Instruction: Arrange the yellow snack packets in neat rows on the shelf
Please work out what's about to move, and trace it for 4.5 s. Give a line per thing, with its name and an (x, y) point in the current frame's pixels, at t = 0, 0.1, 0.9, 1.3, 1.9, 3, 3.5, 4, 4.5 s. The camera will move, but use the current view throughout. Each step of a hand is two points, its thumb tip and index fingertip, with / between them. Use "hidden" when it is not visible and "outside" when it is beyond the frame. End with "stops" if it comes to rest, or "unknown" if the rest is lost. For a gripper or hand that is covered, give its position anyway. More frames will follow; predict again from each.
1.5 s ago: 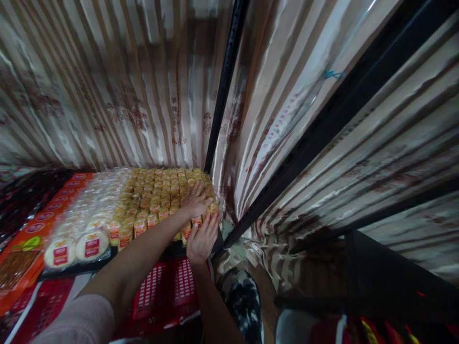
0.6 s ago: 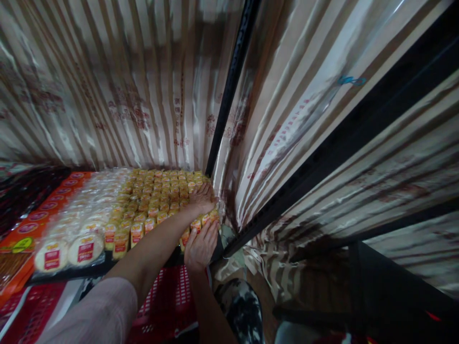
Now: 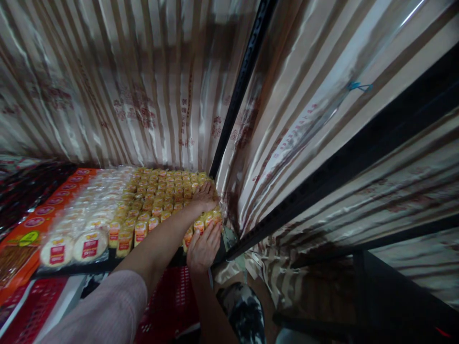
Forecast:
left hand: (221, 197)/(214, 188) (218, 196)/(214, 188) (204, 194)/(200, 188) (201, 202)/(200, 190) (149, 323)/(158, 295) outside/(153, 321) outside/(155, 323) outside/(157, 328) (160, 277)/(170, 264)
right hand: (199, 231)/(213, 223) (200, 231)/(213, 222) (200, 231)/(214, 222) (200, 231)/(213, 222) (203, 233)/(213, 222) (184, 250)/(193, 244) (186, 248)/(194, 242) (188, 245)/(192, 246) (188, 246)/(191, 249)

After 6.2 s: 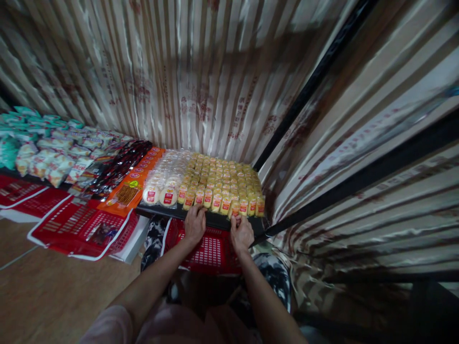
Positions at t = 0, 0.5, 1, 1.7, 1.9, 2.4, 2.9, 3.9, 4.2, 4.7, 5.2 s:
left hand: (202, 215)/(207, 210) (191, 208)/(189, 204) (191, 204)/(190, 203) (187, 208)/(192, 204) (187, 209)/(193, 204) (187, 209)/(193, 204) (188, 206)/(191, 202) (188, 211)/(192, 203) (191, 217)/(194, 210) (209, 228)/(216, 224) (232, 219)/(232, 208)
right hand: (235, 217)/(235, 221) (236, 220)/(237, 224) (232, 220)/(232, 223) (202, 216)/(197, 204) (202, 215)/(196, 203) (204, 215)/(198, 204) (200, 214)/(196, 205) (216, 224)/(212, 212) (231, 228)/(231, 215) (231, 222)/(237, 213) (238, 222)/(245, 214)

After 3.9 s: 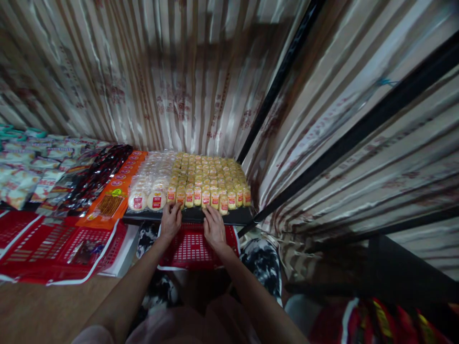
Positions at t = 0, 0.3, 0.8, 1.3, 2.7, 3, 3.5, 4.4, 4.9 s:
left hand: (179, 212)/(181, 204) (182, 218)/(184, 210) (201, 225)/(207, 220) (222, 212)/(221, 202) (247, 203)/(250, 195) (246, 204)/(249, 198) (241, 219)/(247, 213) (209, 223)/(212, 211) (204, 223)/(208, 213)
right hand: (208, 220)/(203, 209) (222, 222)/(221, 209) (222, 215)/(226, 206) (228, 215)/(234, 206) (238, 221)/(249, 208) (236, 220)/(246, 208) (239, 222)/(243, 209) (229, 222)/(231, 210) (226, 228)/(226, 215)

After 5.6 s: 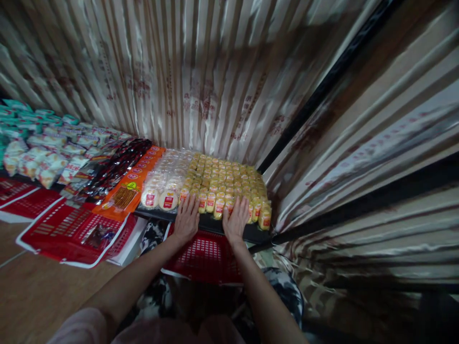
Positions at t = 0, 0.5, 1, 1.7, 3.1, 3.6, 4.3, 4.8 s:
left hand: (197, 214)/(200, 200) (200, 214)/(202, 199) (194, 222)/(192, 207) (185, 216)/(192, 208) (187, 201)/(186, 186) (199, 186)/(193, 171) (201, 183)/(194, 171) (171, 166)/(172, 161)
right hand: (227, 209)/(238, 198) (225, 208)/(232, 197) (224, 210)/(230, 198) (193, 219)/(192, 208) (198, 181)/(201, 175) (202, 165)/(203, 162) (203, 166)/(203, 164) (190, 162)/(190, 159)

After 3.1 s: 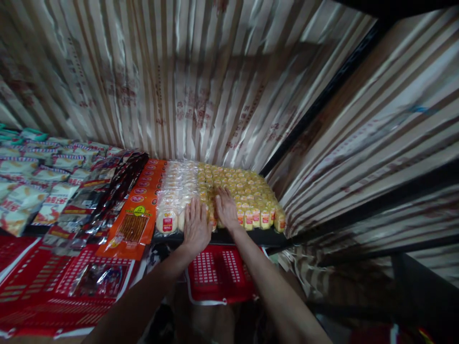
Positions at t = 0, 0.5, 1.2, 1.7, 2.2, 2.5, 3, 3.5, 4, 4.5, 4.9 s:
left hand: (211, 221)/(205, 204) (217, 202)/(206, 185) (217, 197)/(206, 185) (187, 184)/(184, 177) (155, 164)/(163, 164) (158, 160)/(167, 161) (168, 161)/(174, 164) unknown
right hand: (218, 197)/(216, 189) (215, 178)/(213, 173) (217, 179)/(213, 176) (205, 177)/(201, 173) (160, 212)/(154, 199) (161, 220)/(155, 202) (164, 219)/(161, 201) (164, 219)/(161, 201) (163, 219)/(163, 200) (169, 218)/(166, 203) (167, 218)/(166, 201)

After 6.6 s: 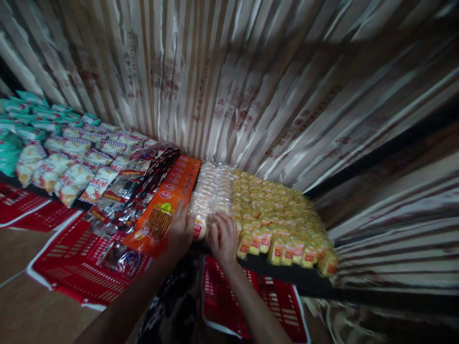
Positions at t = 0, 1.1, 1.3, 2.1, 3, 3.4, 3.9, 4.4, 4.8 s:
yellow snack packet with red label: (245, 246) (245, 246) (245, 246) (243, 247) (246, 236) stops
left hand: (191, 212)/(192, 201) (201, 239)/(198, 225) (201, 239)/(197, 225) (222, 250)/(226, 240) (295, 285)/(303, 279) (310, 276)/(320, 270) (309, 274)/(318, 270) (306, 274)/(313, 269) (305, 274)/(313, 269)
right hand: (215, 227)/(211, 216) (213, 237)/(210, 235) (213, 238)/(209, 235) (240, 252)/(251, 245) (321, 285)/(329, 276) (326, 278)/(331, 273) (330, 279)/(332, 274) (326, 276)/(326, 269) (324, 273)/(323, 265)

